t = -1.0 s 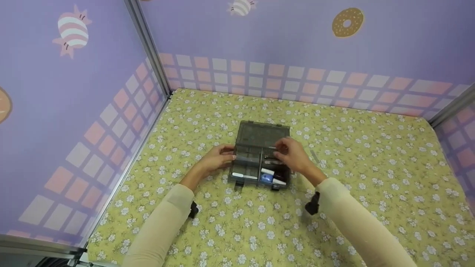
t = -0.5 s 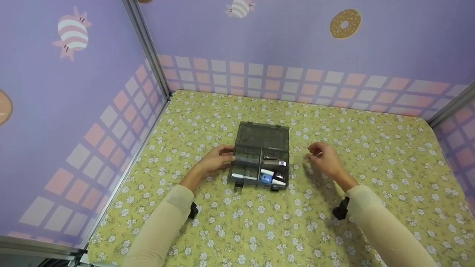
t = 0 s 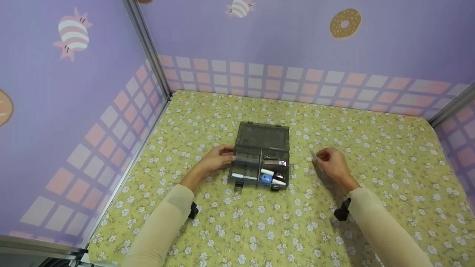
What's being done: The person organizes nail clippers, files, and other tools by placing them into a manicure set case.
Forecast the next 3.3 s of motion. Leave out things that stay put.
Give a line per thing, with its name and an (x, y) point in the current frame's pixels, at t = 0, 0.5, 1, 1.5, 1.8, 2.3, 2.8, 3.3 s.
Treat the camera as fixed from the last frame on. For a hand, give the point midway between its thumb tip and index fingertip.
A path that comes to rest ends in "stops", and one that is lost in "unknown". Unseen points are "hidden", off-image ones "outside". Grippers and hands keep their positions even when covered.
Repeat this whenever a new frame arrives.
thin metal manicure tool: (314, 155) (314, 157) (304, 152) (292, 148) (275, 148) (253, 149) (245, 152) hidden
right hand: (313, 154) (312, 155) (310, 155) (292, 147) (277, 146) (255, 147) (247, 150) (248, 150)

